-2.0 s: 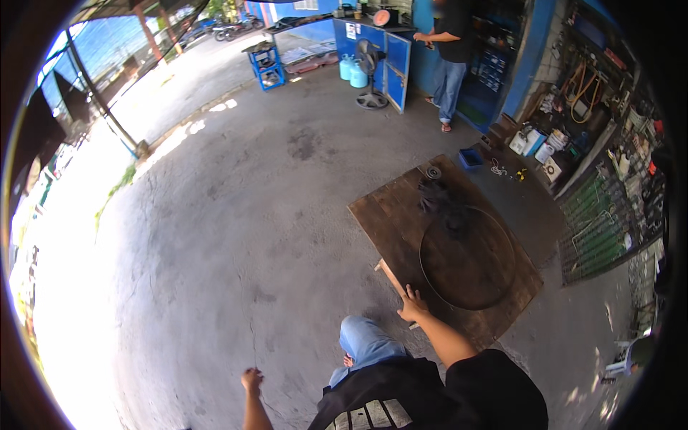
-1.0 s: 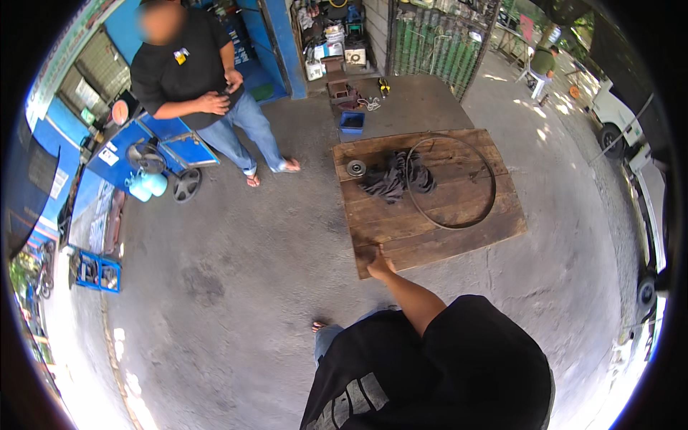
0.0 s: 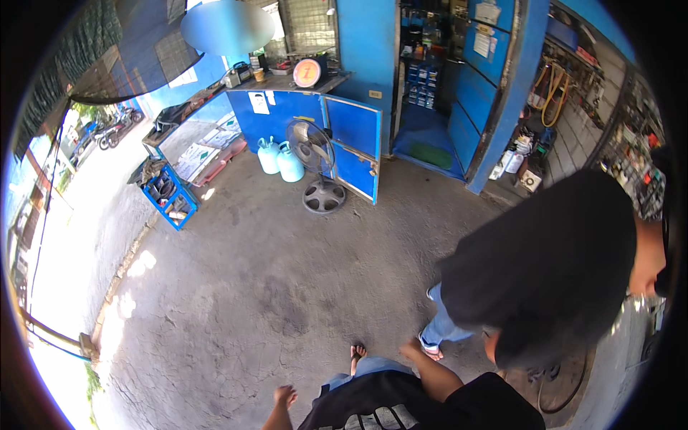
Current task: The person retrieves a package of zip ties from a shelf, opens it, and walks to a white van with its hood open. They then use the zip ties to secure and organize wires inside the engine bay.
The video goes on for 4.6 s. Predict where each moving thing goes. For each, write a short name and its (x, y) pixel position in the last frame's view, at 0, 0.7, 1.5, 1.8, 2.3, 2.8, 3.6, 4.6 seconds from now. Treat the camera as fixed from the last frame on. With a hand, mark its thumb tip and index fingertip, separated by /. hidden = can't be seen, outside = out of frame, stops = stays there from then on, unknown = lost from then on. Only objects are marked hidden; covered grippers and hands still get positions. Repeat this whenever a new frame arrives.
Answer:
left hand: (293, 386)/(291, 387) (286, 268)/(286, 271) (377, 185)/(379, 186) (402, 151)/(401, 151) (423, 137)/(420, 138) (406, 148)/(407, 151) (409, 111)/(408, 113) (393, 104)/(394, 107)
right hand: (400, 349)/(407, 346) (405, 305)/(406, 303) (436, 210)/(436, 213) (441, 201)/(441, 206) (441, 210)/(438, 210) (480, 157)/(480, 158) (462, 134)/(461, 135) (404, 85)/(405, 87)

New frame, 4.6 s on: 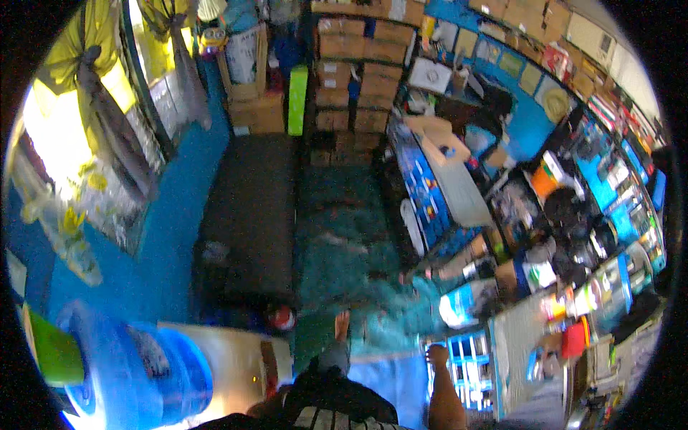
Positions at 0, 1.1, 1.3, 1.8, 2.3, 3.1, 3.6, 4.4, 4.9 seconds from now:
long clear bag of black zip ties: hidden (302, 10) (302, 10) (302, 10) (302, 10) (302, 10) (302, 6) (300, 10) (309, 30)
left hand: (295, 381)/(295, 383) (300, 232)/(302, 236) (295, 187)/(296, 192) (291, 30)/(289, 30) (277, 14)/(279, 15) (282, 2)/(282, 2) (304, 26)/(298, 25) outside (292, 46)/(291, 48)
right hand: (429, 348)/(426, 351) (390, 194)/(388, 200) (380, 170)/(379, 175) (378, 158)/(380, 164) (374, 143)/(376, 148) (370, 138)/(373, 143) stops

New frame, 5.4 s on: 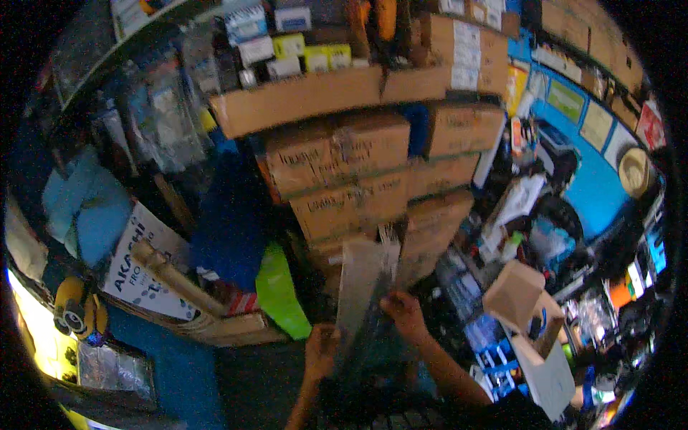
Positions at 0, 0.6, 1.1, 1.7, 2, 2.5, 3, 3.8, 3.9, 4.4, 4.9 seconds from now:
long clear bag of black zip ties: (362, 303) (416, 306) (448, 310) (503, 334) (512, 344) (522, 352) (525, 340) (439, 319) (419, 320) (384, 311) (382, 300)
left hand: (339, 335)/(333, 329) (374, 339)/(373, 330) (400, 339)/(399, 332) (454, 349)/(450, 344) (470, 353)/(468, 349) (483, 376)/(482, 367) (486, 372)/(481, 366) (427, 356)/(423, 354) (408, 355)/(407, 352) (366, 362)/(365, 358) (292, 306)/(292, 301)
right hand: (385, 299)/(386, 299) (441, 298)/(439, 301) (453, 316)/(455, 311) (492, 346)/(493, 344) (504, 353)/(501, 355) (516, 359)/(514, 358) (515, 357)/(513, 353) (451, 334)/(451, 326) (430, 334)/(431, 327) (395, 328)/(398, 321) (382, 328)/(386, 316)

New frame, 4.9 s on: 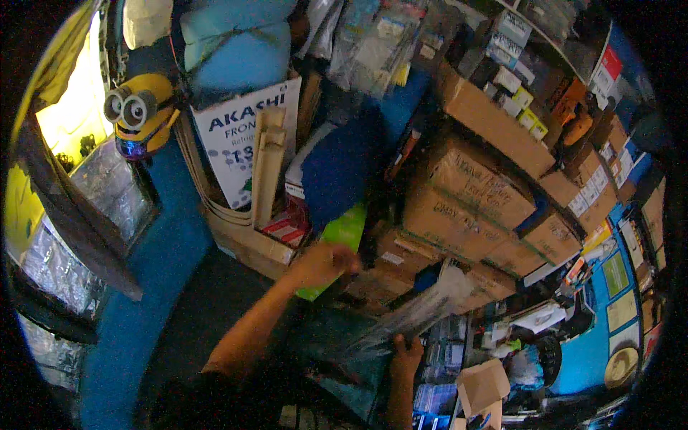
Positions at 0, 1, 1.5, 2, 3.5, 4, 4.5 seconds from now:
long clear bag of black zip ties: (414, 314) (431, 329) (422, 326) (417, 330) (385, 80) (399, 70) (399, 82)
blue-label packs of white zip ties: (350, 43) (363, 37) (367, 34) (365, 24) (298, 4) (305, 20) (314, 34)
left hand: (355, 267)/(355, 263) (390, 82)/(379, 61) (349, 55)/(340, 56) (377, 15)/(347, 12) outside outside (300, 7)/outside
right hand: (395, 336)/(402, 328) (413, 342)/(420, 338) (404, 342)/(414, 336) (398, 347)/(413, 342) (400, 76)/(439, 55) (420, 36)/(441, 26) (421, 19)/(454, 6)

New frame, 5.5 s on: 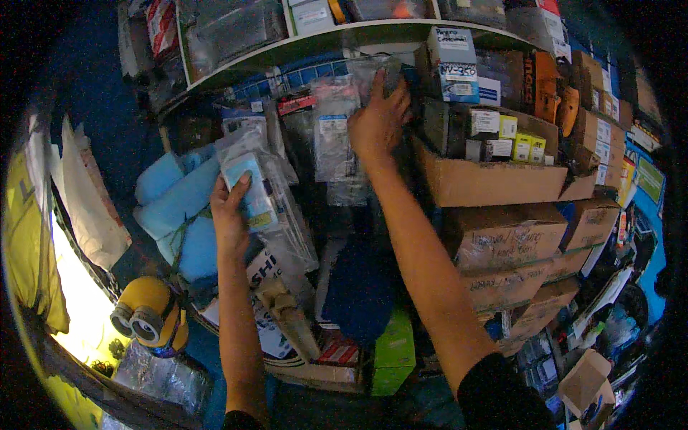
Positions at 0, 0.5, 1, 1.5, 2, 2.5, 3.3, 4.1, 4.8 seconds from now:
long clear bag of black zip ties: (382, 161) (384, 147) stops
blue-label packs of white zip ties: (265, 199) (264, 202) (263, 201) (257, 211) (293, 152) (295, 145) (293, 147) (299, 145) (293, 144)
red-topped bag of black zip ties: (299, 134) (299, 134) (301, 134) (309, 175) (416, 271) (427, 294) (420, 301) (424, 310) (427, 313)
left hand: (244, 177)/(240, 163) (242, 180)/(236, 169) (239, 180)/(235, 164) (217, 188)/(223, 172) (285, 123)/(275, 109) (288, 109)/(270, 85) (288, 108)/(282, 88) (297, 121)/(271, 111) (288, 126)/(273, 127)
right hand: (362, 104)/(383, 73) (303, 161)/(325, 133) (300, 159)/(314, 149) (304, 127)/(316, 117) (425, 251)/(436, 244) (436, 285)/(445, 277) (430, 296)/(437, 290) (431, 300)/(438, 296) (434, 306)/(443, 300)

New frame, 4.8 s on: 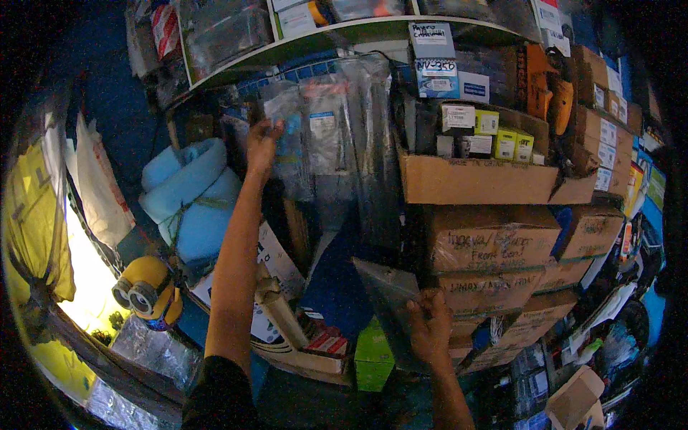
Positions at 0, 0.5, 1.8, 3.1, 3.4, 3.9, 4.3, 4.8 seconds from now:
blue-label packs of white zip ties: (288, 140) (284, 129) (315, 158) hidden hidden hidden hidden hidden
red-topped bag of black zip ties: (391, 309) (396, 311) (416, 364) outside hidden hidden hidden hidden
left hand: (282, 123)/(271, 123) (273, 103)/(267, 107) (406, 372)/(399, 351) outside unknown
right hand: (411, 304)/(420, 298) (417, 305)/(424, 298) (461, 352)/(478, 334) unknown

